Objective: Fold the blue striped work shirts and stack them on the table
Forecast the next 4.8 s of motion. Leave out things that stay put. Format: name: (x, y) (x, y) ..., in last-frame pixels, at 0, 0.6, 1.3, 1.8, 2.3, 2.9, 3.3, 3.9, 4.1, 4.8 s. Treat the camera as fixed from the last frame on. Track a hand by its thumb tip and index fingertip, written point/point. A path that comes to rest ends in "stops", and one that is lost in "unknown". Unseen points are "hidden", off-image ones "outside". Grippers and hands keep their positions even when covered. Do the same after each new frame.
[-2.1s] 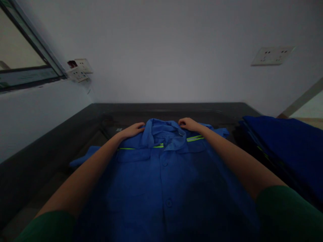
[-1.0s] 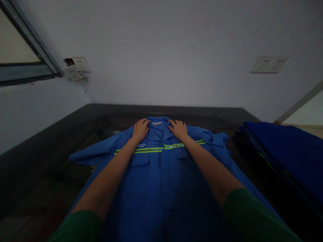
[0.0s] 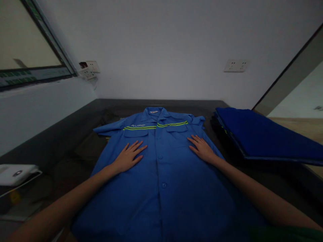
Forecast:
left hand: (141, 156)/(146, 147) (107, 154)/(107, 156) (103, 147)/(102, 145) (104, 141)/(101, 138) (96, 150)/(99, 143) (117, 145)/(118, 140) (106, 137)/(109, 138) (103, 139)/(106, 135) (123, 131)/(128, 129) (181, 124)/(181, 121)
right hand: (191, 146)/(189, 139) (215, 159)/(209, 153) (215, 156)/(210, 151) (117, 128)/(116, 128) (116, 125)/(117, 123) (128, 130)/(129, 126) (122, 131)/(122, 129) (155, 118)/(152, 117) (201, 118)/(198, 116) (209, 130)/(214, 133)

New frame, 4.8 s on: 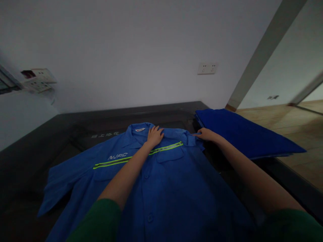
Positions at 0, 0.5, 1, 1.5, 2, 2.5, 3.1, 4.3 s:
blue striped work shirt: (150, 195) (150, 195) (149, 194) (150, 194) (137, 200) (134, 201) (132, 202) (137, 195)
left hand: (163, 134)/(163, 129) (163, 135)/(163, 131) (162, 134)/(165, 128) (178, 133)/(176, 130) (167, 140)/(165, 134) (167, 141)/(167, 135) (168, 142)/(169, 136) (168, 129)/(169, 127)
right hand: (192, 137)/(197, 139) (200, 121)/(201, 122) (210, 149)/(209, 140) (203, 130)/(207, 128) (192, 134)/(193, 133) (198, 130)/(198, 130) (192, 146)/(192, 143) (201, 146)/(195, 141)

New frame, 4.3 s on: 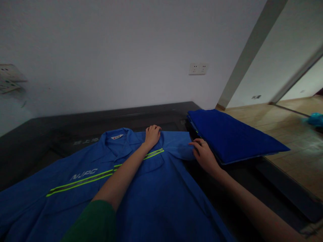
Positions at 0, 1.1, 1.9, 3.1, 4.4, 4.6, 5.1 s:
blue striped work shirt: (126, 208) (122, 202) (125, 202) (124, 202) (122, 202) (122, 203) (123, 206)
left hand: (160, 132)/(161, 130) (110, 133)/(111, 127) (118, 127)/(120, 127) (128, 128)/(131, 128) (108, 132)/(114, 130) (107, 145)/(110, 139) (112, 147)/(108, 137)
right hand: (194, 149)/(188, 144) (122, 132)/(123, 127) (133, 124)/(130, 124) (128, 133)/(127, 128) (129, 131)/(127, 127) (123, 139)/(124, 133) (118, 148)/(122, 137)

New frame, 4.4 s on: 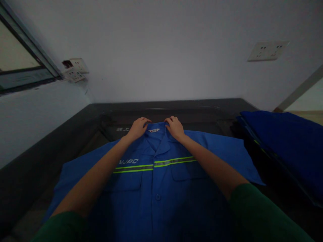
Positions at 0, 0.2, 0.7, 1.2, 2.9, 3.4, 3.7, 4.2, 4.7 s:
blue striped work shirt: (157, 200) (158, 202) (158, 204) (160, 205) (165, 213) (165, 214) (162, 229) outside outside
left hand: (147, 125)/(152, 123) (145, 138)/(147, 132) (149, 140)/(146, 129) (151, 138)/(148, 130) (81, 166)/(77, 162) (76, 168)/(70, 168) (74, 165)/(70, 166) (69, 155)/(66, 155) (142, 135)/(140, 136)
right hand: (166, 126)/(165, 122) (161, 135)/(161, 127) (157, 144)/(160, 133) (155, 152)/(157, 141) outside unknown

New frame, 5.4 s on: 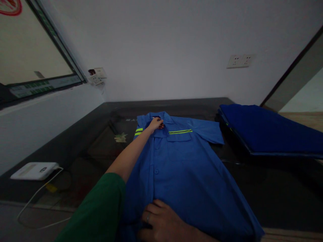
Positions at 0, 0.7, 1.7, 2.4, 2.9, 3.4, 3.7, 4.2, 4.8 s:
blue striped work shirt: (174, 173) (169, 170) (169, 165) (170, 169) (172, 167) (170, 169) (172, 167) (171, 172) (170, 174)
left hand: (164, 120)/(164, 122) (137, 123)/(139, 118) (146, 119)/(146, 118) (144, 172)/(146, 157) unknown
right hand: outside/(142, 236) (166, 125)/(167, 121) (169, 134)/(166, 130) (138, 130)/(139, 127) (142, 118)/(142, 116) (142, 121)/(141, 116) (144, 121)/(142, 117) (147, 131)/(145, 126) (150, 133)/(148, 129)

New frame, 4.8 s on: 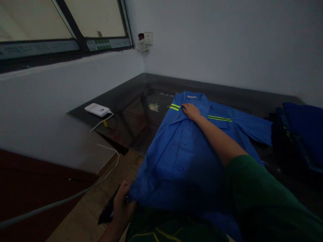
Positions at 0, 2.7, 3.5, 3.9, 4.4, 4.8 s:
blue striped work shirt: (196, 149) (195, 140) (193, 147) stops
left hand: (138, 189)/(137, 184) (159, 133)/(159, 131) (184, 100)/(183, 97) (185, 98)/(184, 93) (184, 121)/(182, 117) (188, 118)/(185, 120)
right hand: (183, 109)/(182, 105) (193, 102)/(195, 100) (205, 109)/(208, 98) (211, 112)/(207, 104) (206, 113)/(204, 108) (213, 116)/(208, 112)

